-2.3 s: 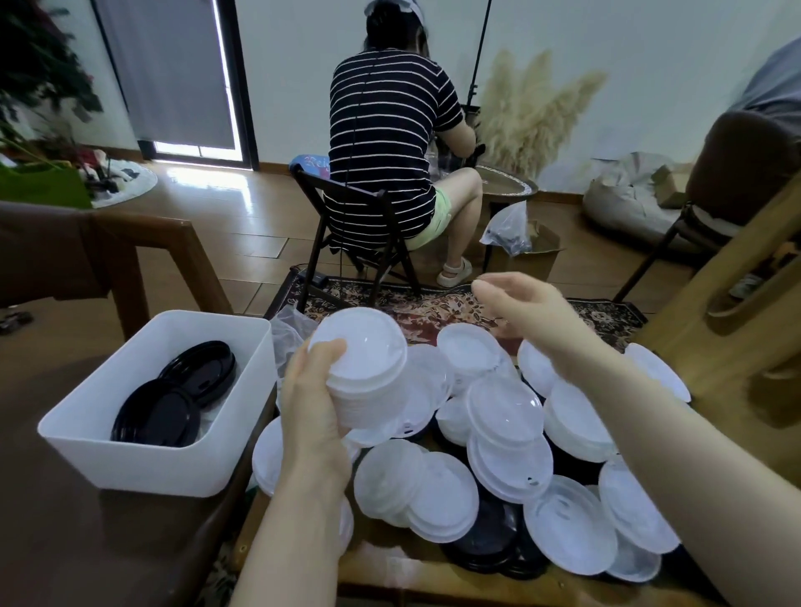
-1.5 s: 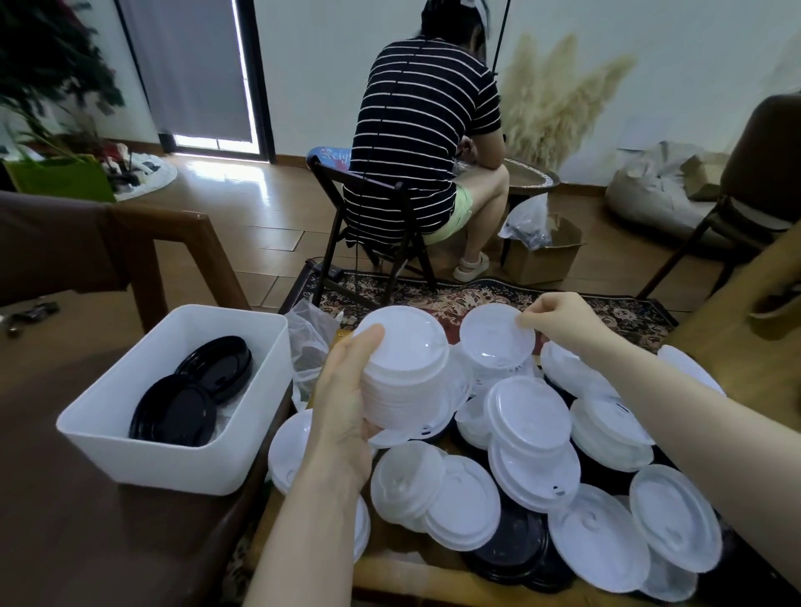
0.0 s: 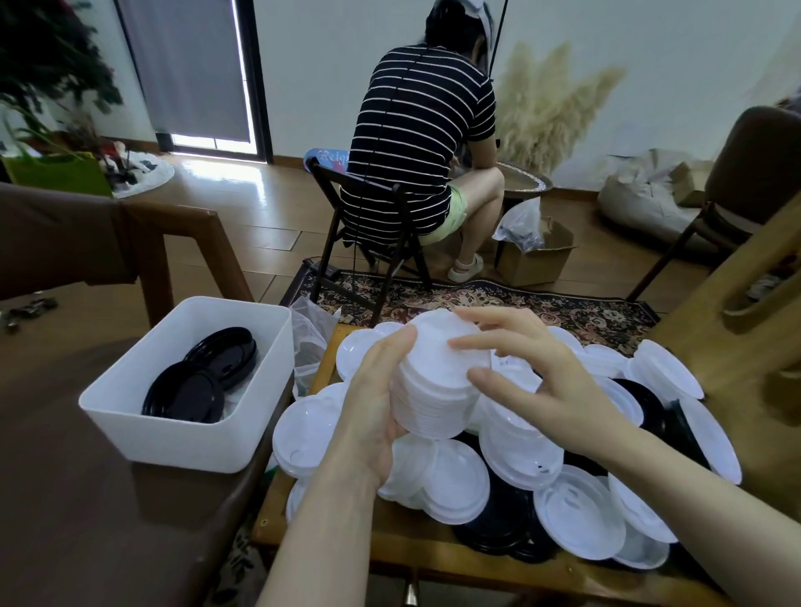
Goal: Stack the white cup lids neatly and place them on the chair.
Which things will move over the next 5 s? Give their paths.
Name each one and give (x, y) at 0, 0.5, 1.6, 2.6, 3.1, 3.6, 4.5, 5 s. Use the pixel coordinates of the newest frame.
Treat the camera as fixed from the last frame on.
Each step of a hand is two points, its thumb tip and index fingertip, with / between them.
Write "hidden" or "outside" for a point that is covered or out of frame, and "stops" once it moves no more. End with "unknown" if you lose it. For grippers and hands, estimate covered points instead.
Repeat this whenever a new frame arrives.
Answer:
tall stack of white cup lids: (438, 375) (443, 375) (443, 372) (439, 378) (433, 368) (455, 370) (456, 385) (459, 379)
white cup lid: (562, 340) (562, 340) (562, 340) (562, 340) (562, 340) (565, 354) (502, 326) (515, 310)
left hand: (417, 327)/(433, 328) (418, 324)/(435, 325) (432, 332)/(428, 330) (412, 323)/(430, 330) (424, 318)/(424, 316) (435, 325)/(439, 325) (452, 329)/(434, 327) (432, 331)/(440, 334)
right hand: (469, 367)/(449, 343) (466, 336)/(441, 335) (460, 325)/(442, 321) (462, 334)/(443, 331) (453, 325)/(434, 321) (576, 359)/(579, 349) (537, 300)/(503, 311) (532, 314)/(520, 315)

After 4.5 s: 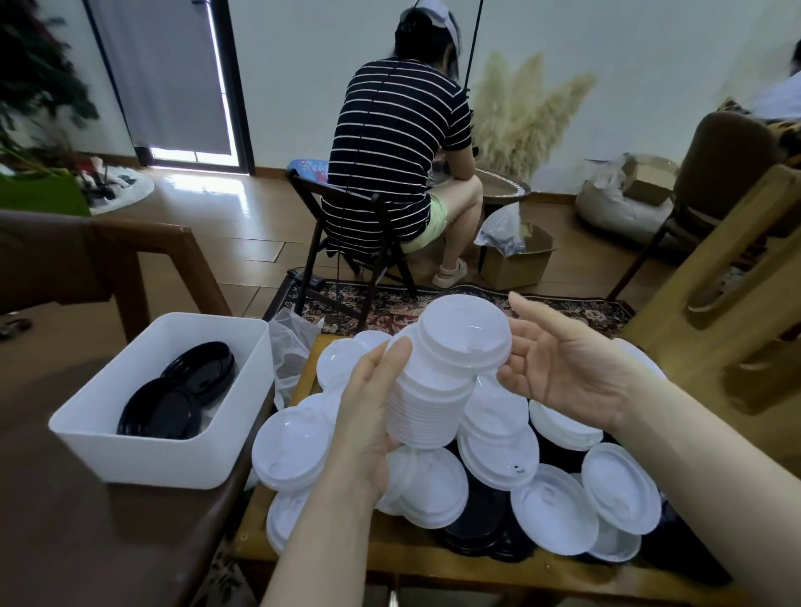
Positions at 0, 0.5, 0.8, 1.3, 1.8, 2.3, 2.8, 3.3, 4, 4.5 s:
tall stack of white cup lids: (428, 390) (431, 385) (435, 382) (435, 380) (447, 397) (423, 391) (436, 393) (431, 399) (435, 389) (432, 375)
white cup lid: (464, 332) (482, 315) (446, 337) (445, 337) (465, 355) (453, 355) (453, 360) (439, 372) (438, 359) (431, 342)
left hand: (421, 336)/(407, 334) (402, 338)/(413, 340) (412, 329)/(409, 336) (402, 330)/(405, 336) (415, 343)/(433, 353) (402, 338)/(409, 343) (397, 338)/(423, 351) (409, 350)/(418, 349) (404, 341)/(421, 341) (395, 331)/(413, 331)
right hand: (502, 305)/(472, 317) (501, 319)/(490, 319) (475, 325)/(465, 326) (476, 326)/(464, 324) (453, 311)/(438, 314) (432, 365)/(437, 335) (460, 398)/(430, 296) (444, 413)/(416, 312) (457, 328)/(428, 344) (460, 329)/(426, 334)

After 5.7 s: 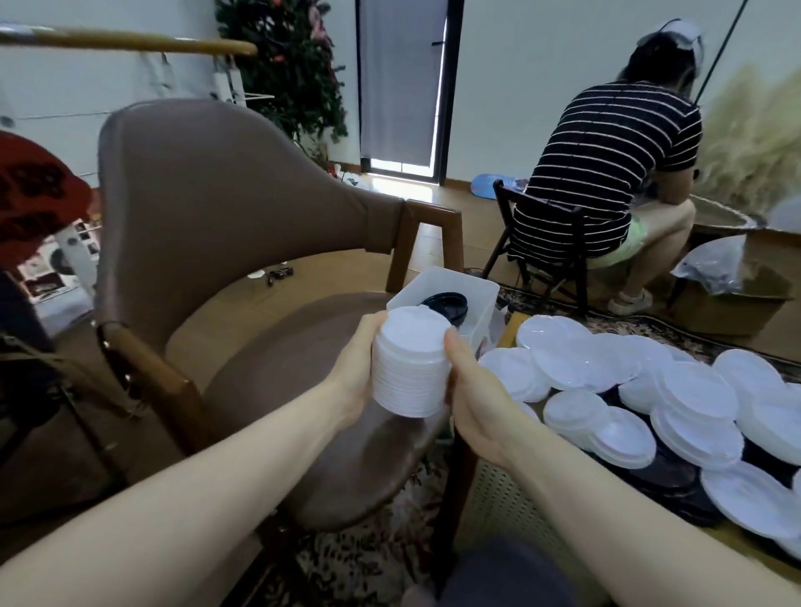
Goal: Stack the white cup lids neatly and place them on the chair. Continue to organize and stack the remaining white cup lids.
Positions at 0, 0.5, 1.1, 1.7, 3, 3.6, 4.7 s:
tall stack of white cup lids: (412, 360) (383, 373) (377, 372) (379, 369) (393, 370) stops
short stack of white cup lids: (696, 390) (696, 390) (696, 390) (696, 390) (696, 390) (692, 387) (569, 349)
left hand: (388, 312)/(416, 324) (358, 330)/(374, 336) (362, 351)/(359, 326) (371, 350)/(345, 329) (646, 360)/(640, 328) (628, 370)/(637, 346) (577, 338)/(568, 331)
right hand: (443, 327)/(420, 327) (398, 344)/(392, 340) (394, 359)/(400, 342) (391, 356)/(398, 353) (745, 379)/(757, 345) (656, 393)/(722, 345) (692, 430)/(715, 383)

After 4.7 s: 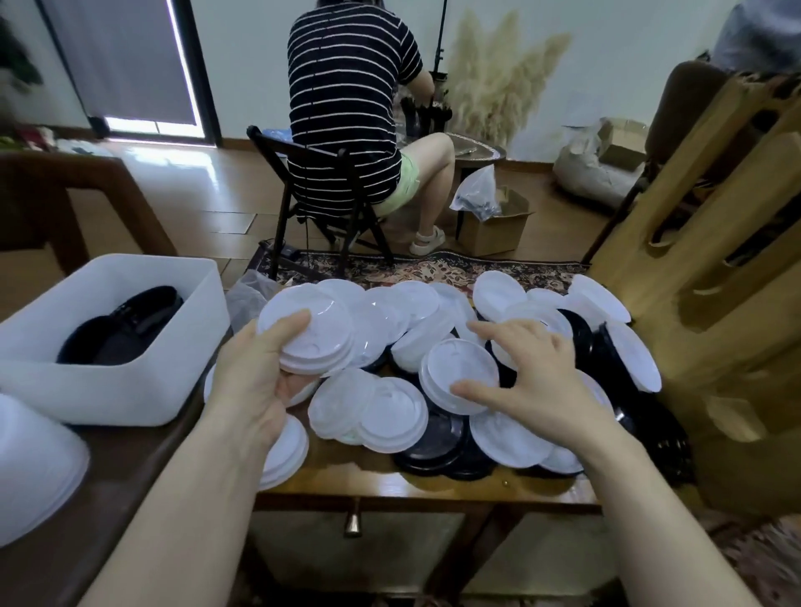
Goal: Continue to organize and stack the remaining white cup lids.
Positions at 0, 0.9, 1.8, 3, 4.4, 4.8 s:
short stack of white cup lids: (307, 328) (370, 331) (394, 350) (277, 321) (365, 318) (358, 326)
few nested white cup lids: (459, 374) (448, 315) (397, 342) hidden hidden hidden
few nested white cup lids: (423, 343) hidden hidden (419, 345) (430, 293) (391, 305)
left hand: (311, 312)/(308, 303) (341, 311)/(373, 306) (366, 312)/(393, 314) (274, 312)/(268, 302) (345, 313)/(361, 295) (359, 322)/(338, 275)
right hand: (447, 384)/(463, 319) (433, 352)/(467, 264) (358, 382)/(397, 295) (429, 348)/(413, 314) (459, 292)/(448, 281) (417, 302)/(420, 278)

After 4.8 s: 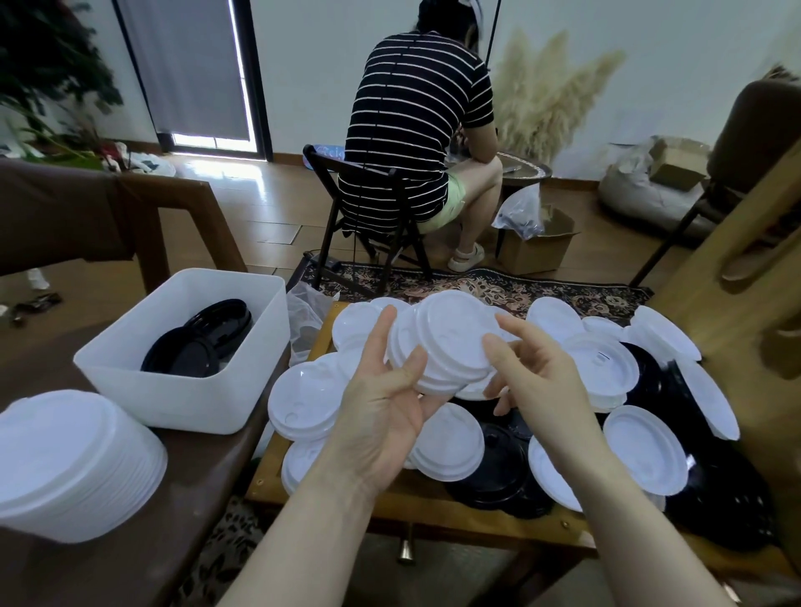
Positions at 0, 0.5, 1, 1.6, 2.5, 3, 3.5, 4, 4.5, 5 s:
short stack of white cup lids: (425, 353) (440, 364) (411, 354) (330, 323) (368, 330) (405, 348) (384, 347) (347, 427) (293, 507) (298, 462)
few nested white cup lids: (459, 334) (441, 358) hidden hidden hidden hidden hidden hidden hidden hidden
white cup lid: (465, 326) (465, 326) (465, 326) (458, 321) (419, 301) (418, 322) (380, 337) hidden hidden hidden
few nested white cup lids: (307, 400) (307, 400) (307, 400) (307, 400) (307, 400) (307, 400) (307, 400) (307, 400) (308, 399) (338, 394)
left hand: (431, 351)/(404, 300) (426, 349)/(423, 316) (404, 336)/(394, 319) (319, 309)/(322, 300) (355, 313)/(361, 301) (402, 328)/(405, 312) (377, 337)/(372, 318) (337, 414)/(334, 392) (276, 498)/(269, 474) (243, 439)/(293, 416)
right hand: (484, 332)/(490, 309) (474, 337)/(463, 321) (483, 324)/(480, 309) (445, 338)/(447, 326) (459, 310)/(451, 309) (446, 316)/(445, 303) (416, 333)/(414, 313) (407, 390)/(407, 343) (298, 434)/(292, 346) (335, 440)/(339, 345)

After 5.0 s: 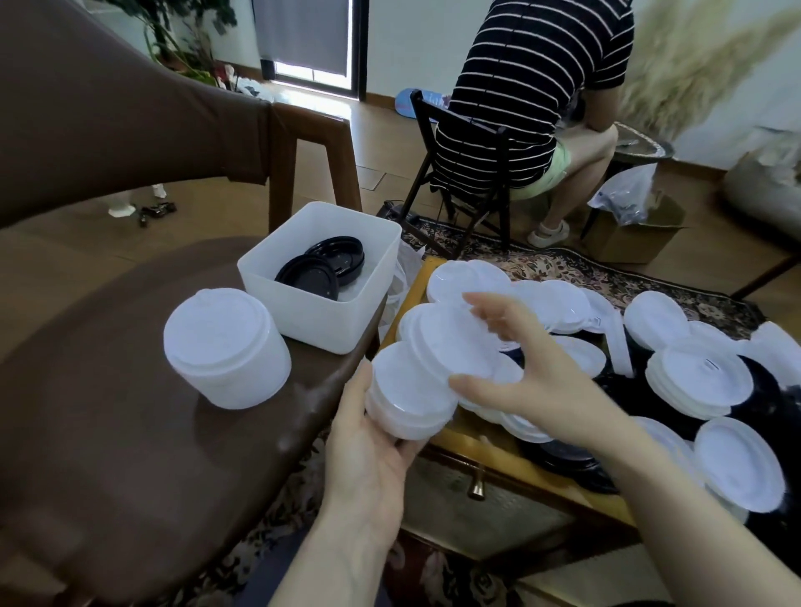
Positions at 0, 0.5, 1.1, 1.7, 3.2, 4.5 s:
short stack of white cup lids: (411, 390) (427, 406) (408, 396) (411, 401) (417, 377) (480, 392)
few nested white cup lids: (452, 342) (431, 395) hidden hidden hidden hidden
white cup lid: (413, 322) (413, 322) (429, 328) (457, 295) (419, 367) hidden
few nested white cup lids: hidden hidden hidden (429, 335) (427, 329) (488, 375)
left hand: (371, 360)/(408, 352) (415, 381)/(421, 366) (408, 383)/(389, 365) (406, 383)/(373, 344) (414, 369)/(388, 327) (476, 371)/(461, 334)
right hand: (450, 380)/(464, 298) (429, 440)/(431, 346) (423, 350)/(422, 292) (440, 321)/(456, 265) (419, 343)/(419, 297) (482, 404)/(472, 319)

